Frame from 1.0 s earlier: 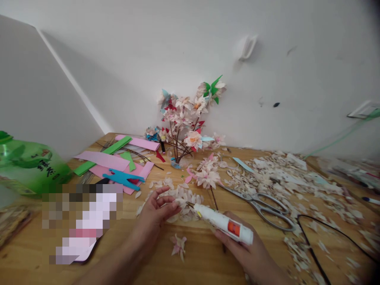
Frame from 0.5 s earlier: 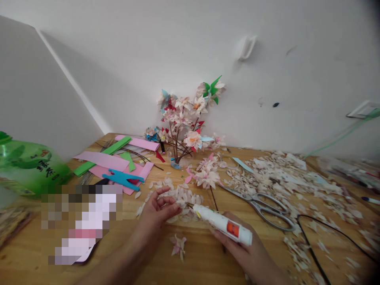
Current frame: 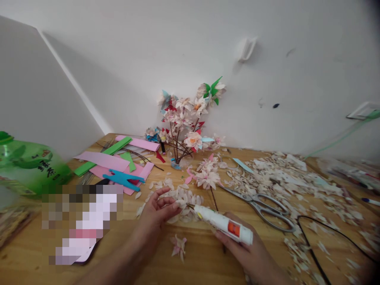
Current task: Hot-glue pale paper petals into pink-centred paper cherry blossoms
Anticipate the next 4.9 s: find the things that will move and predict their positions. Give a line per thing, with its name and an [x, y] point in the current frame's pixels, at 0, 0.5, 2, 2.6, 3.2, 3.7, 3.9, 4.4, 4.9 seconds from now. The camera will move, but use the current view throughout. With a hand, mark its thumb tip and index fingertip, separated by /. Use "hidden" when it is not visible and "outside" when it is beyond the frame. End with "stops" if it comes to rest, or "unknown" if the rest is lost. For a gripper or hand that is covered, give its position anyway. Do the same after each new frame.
white hot glue gun: [224, 224] [248, 215] [250, 212] stops
pink-centred paper blossom: [179, 246] [179, 246] [204, 231] [201, 239] [199, 239] [201, 229] [201, 226] [200, 226] [198, 228]
pale paper petal: [182, 204] [175, 201] [177, 205] [190, 227] [191, 230] hidden hidden hidden hidden
left hand: [179, 203]/[169, 189] [171, 200]/[166, 187] [175, 203]/[166, 190] [190, 228]/[179, 200] [191, 232]/[181, 202] [186, 228]/[183, 196] [188, 235]/[185, 196] [183, 243]/[182, 195] [176, 249]/[183, 196]
right hand: [216, 231]/[222, 237] [242, 221]/[237, 215] [204, 233]/[210, 207] [209, 239]/[210, 212] [208, 239]/[207, 214] [210, 234]/[213, 212] [208, 232]/[213, 212] [206, 232]/[209, 212] [206, 234]/[208, 212]

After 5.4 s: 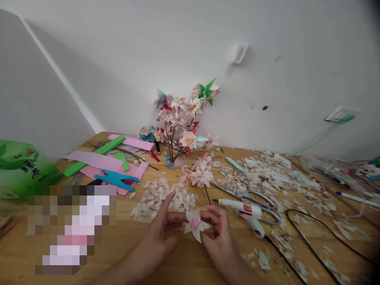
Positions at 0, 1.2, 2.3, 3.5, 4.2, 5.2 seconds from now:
white hot glue gun: [242, 207] [242, 207] [242, 207] [222, 205] [214, 214] [214, 220]
pink-centred paper blossom: [195, 224] [189, 234] [176, 238] [168, 247] stops
left hand: [173, 243]/[174, 193] [183, 225]/[172, 192] [176, 234]/[179, 196] [162, 210]/[173, 191] [171, 201]/[168, 188] [173, 200]/[161, 195]
right hand: [202, 228]/[205, 209] [199, 237]/[194, 215] unknown

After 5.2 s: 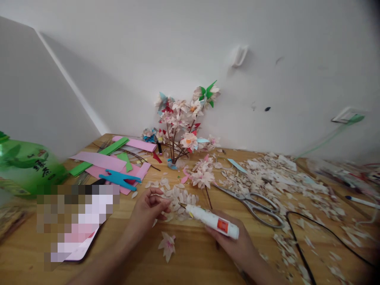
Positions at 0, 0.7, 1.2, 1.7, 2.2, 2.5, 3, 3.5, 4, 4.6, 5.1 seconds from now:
pale paper petal: [167, 200] [164, 199] [169, 201] [170, 197] [176, 201] [178, 204] stops
left hand: [173, 200]/[162, 195] [170, 198]/[156, 196] [172, 197]/[168, 202] [173, 200]/[173, 193] [174, 204]/[173, 208] [176, 205]/[176, 211] [176, 206]/[177, 211] [175, 206]/[176, 211] [176, 208]/[177, 215] [175, 206]/[176, 212] [180, 205]/[175, 211]

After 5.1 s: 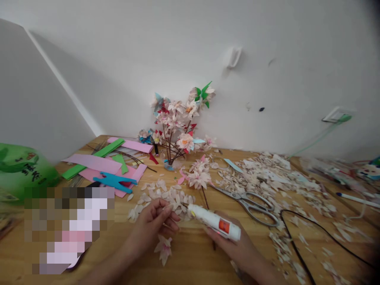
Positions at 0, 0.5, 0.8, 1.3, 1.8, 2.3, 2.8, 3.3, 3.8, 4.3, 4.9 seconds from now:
white hot glue gun: [216, 222] [241, 204] [238, 207] stops
pink-centred paper blossom: [164, 248] [164, 248] [164, 248] [164, 248] [185, 245] [192, 245] [192, 249] [192, 251] [192, 249] [191, 251] [186, 254]
pale paper petal: [174, 206] [167, 198] [162, 195] [166, 201] [168, 203] [186, 239] hidden hidden hidden hidden hidden
left hand: [175, 207]/[171, 213] [167, 199]/[166, 205] [162, 195]/[159, 198] [165, 200]/[161, 205] [167, 203]/[165, 208] [174, 241]/[191, 239] [178, 248]/[195, 244] [180, 250]/[193, 247] [160, 266]/[195, 240] [163, 263]/[197, 239] [169, 256]/[195, 241]
right hand: [208, 228]/[210, 231] [234, 209]/[232, 203] [232, 214]/[232, 206] [189, 242]/[183, 216] [190, 245]/[185, 213] [205, 237]/[194, 217] [205, 239]/[192, 220] [206, 239]/[194, 223] [205, 237]/[196, 221] [203, 239]/[198, 222] [192, 244]/[196, 221]

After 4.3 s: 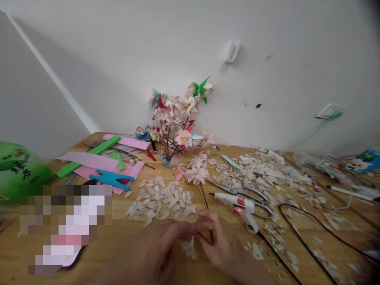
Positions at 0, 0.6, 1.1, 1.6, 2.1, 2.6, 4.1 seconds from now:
pink-centred paper blossom: [190, 245] [185, 248] [192, 236] [193, 237] [194, 234] [192, 239] [190, 234]
left hand: [162, 257]/[196, 233] [169, 250]/[194, 235] [169, 242]/[177, 196] [167, 242]/[181, 200] [165, 242]/[177, 199] [171, 247]/[179, 202] [163, 244]/[183, 210]
right hand: [202, 233]/[197, 216] [191, 239]/[195, 216] [184, 236]/[197, 214] [185, 236]/[198, 215] [186, 235]/[200, 215] [184, 235]/[198, 217] [207, 226]/[198, 226]

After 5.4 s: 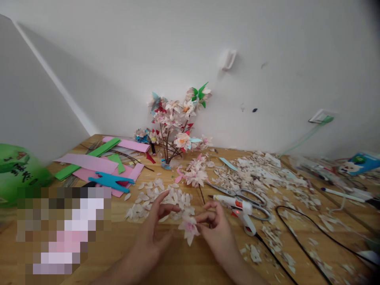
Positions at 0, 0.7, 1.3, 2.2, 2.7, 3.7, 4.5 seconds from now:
white hot glue gun: [234, 203] [234, 203] [234, 203] [236, 205] [235, 194] [224, 205] [221, 208]
pink-centred paper blossom: [189, 226] [187, 232] [158, 194] [175, 241] stops
left hand: [170, 230]/[168, 194] [180, 222]/[175, 203] [153, 191]/[150, 179] [166, 216]/[172, 203] [156, 203]/[159, 190] [146, 197]/[148, 183] [140, 205]/[150, 184]
right hand: [195, 221]/[204, 211] [180, 239]/[193, 216] [219, 247]/[217, 248] [235, 214]/[232, 207] [225, 202]/[222, 195] [215, 213]/[212, 205] [213, 215]/[210, 206]

